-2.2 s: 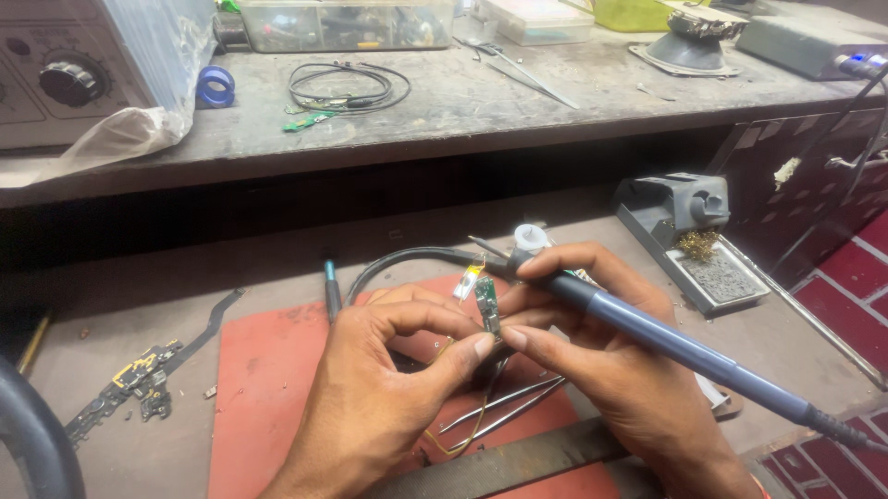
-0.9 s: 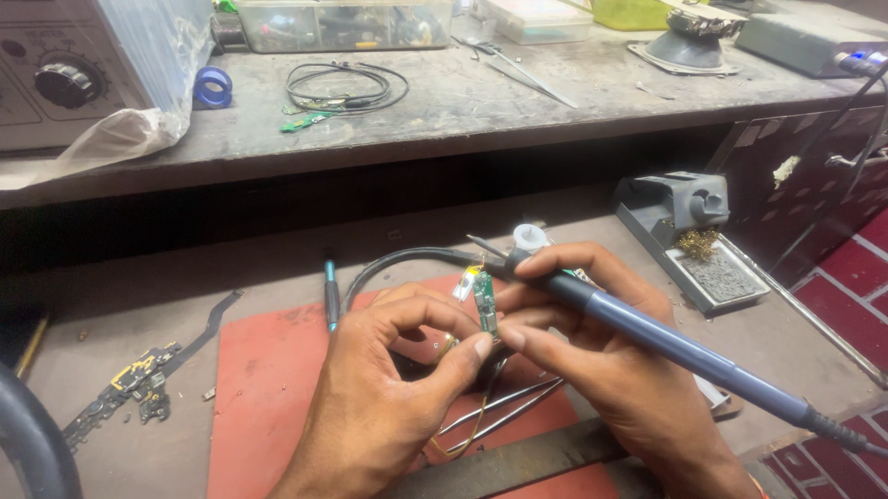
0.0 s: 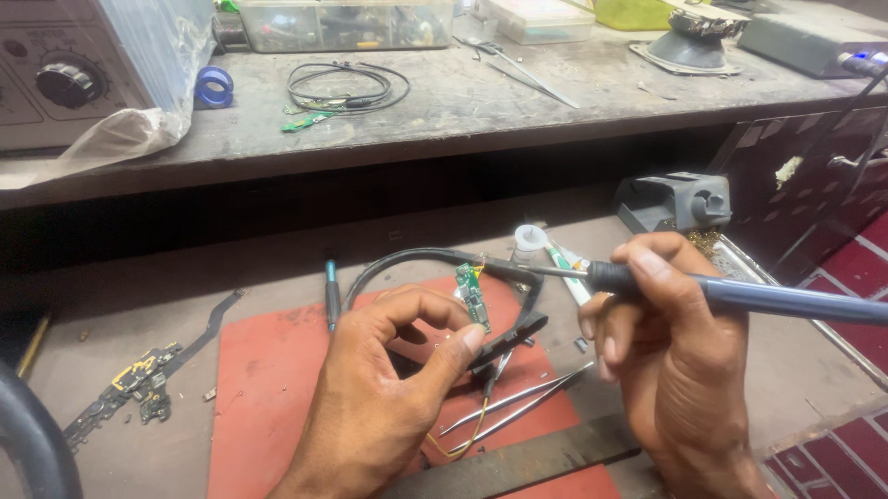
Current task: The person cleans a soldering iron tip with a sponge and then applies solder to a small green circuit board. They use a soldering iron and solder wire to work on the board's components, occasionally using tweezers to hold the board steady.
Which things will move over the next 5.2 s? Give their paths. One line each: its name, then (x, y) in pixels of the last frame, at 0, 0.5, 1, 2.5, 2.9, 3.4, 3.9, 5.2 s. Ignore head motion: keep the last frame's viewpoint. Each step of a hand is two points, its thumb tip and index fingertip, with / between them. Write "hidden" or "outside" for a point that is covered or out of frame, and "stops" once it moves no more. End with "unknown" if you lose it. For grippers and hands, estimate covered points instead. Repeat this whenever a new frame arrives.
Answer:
blue soldering iron: (721, 294) (711, 300) (694, 294) (676, 274) (669, 277) (708, 257) (681, 262) (670, 267)
right hand: (653, 258)/(626, 263) (631, 289)/(619, 262) (597, 284)/(595, 285) (591, 286)/(584, 283) (583, 287)/(578, 282) (647, 254)/(650, 282) (607, 262)/(602, 285) (576, 283)/(580, 291)

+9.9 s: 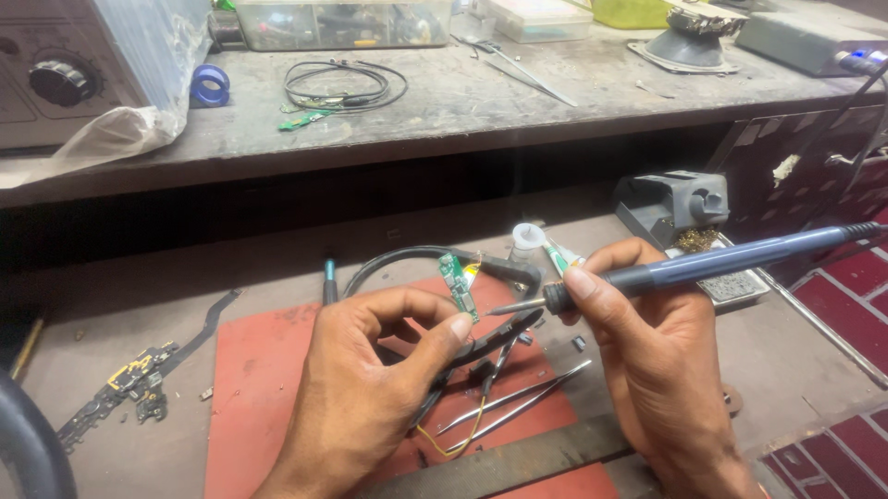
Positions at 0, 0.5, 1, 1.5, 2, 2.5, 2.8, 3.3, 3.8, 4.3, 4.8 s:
blue soldering iron: (680, 270) (677, 270) (689, 270) (708, 285) (669, 306) (669, 310) (668, 307) (665, 308) (677, 307) stops
small green circuit board: (458, 287) (459, 288) (461, 288) (467, 289) (502, 316) (513, 331) (511, 327) (514, 316) (520, 312) stops
left hand: (467, 328)/(467, 336) (468, 330)/(470, 332) (466, 328)/(469, 335) (472, 329)/(475, 343) (499, 360)/(494, 361) (508, 373)/(502, 366) (504, 369)/(494, 368) (502, 377)/(500, 354) (497, 360)/(492, 332) (500, 365)/(487, 358) (500, 363)/(493, 353)
right hand: (578, 284)/(579, 278) (571, 290)/(577, 282) (590, 280)/(589, 274) (628, 258)/(593, 246) (550, 304)/(552, 256) (528, 325)/(533, 267) (529, 322)/(534, 265) (529, 316)/(538, 259) (538, 308)/(552, 254) stops

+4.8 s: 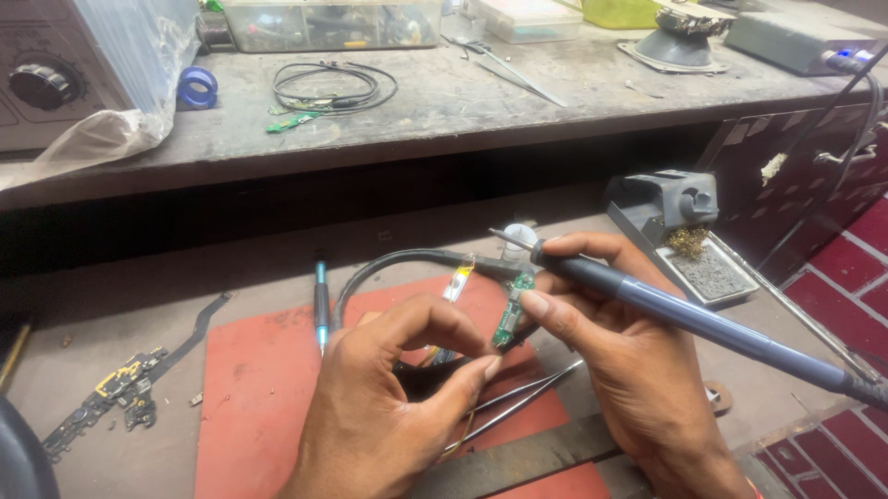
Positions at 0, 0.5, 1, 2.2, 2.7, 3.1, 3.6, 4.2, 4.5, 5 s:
left hand: (491, 366)/(484, 356) (489, 363)/(481, 344) (488, 369)/(483, 357) (493, 369)/(477, 363) (490, 357)/(449, 317) (486, 359)/(437, 331) (487, 358)/(437, 335) (484, 354)/(440, 321) (480, 356)/(444, 317) (440, 329)/(455, 287)

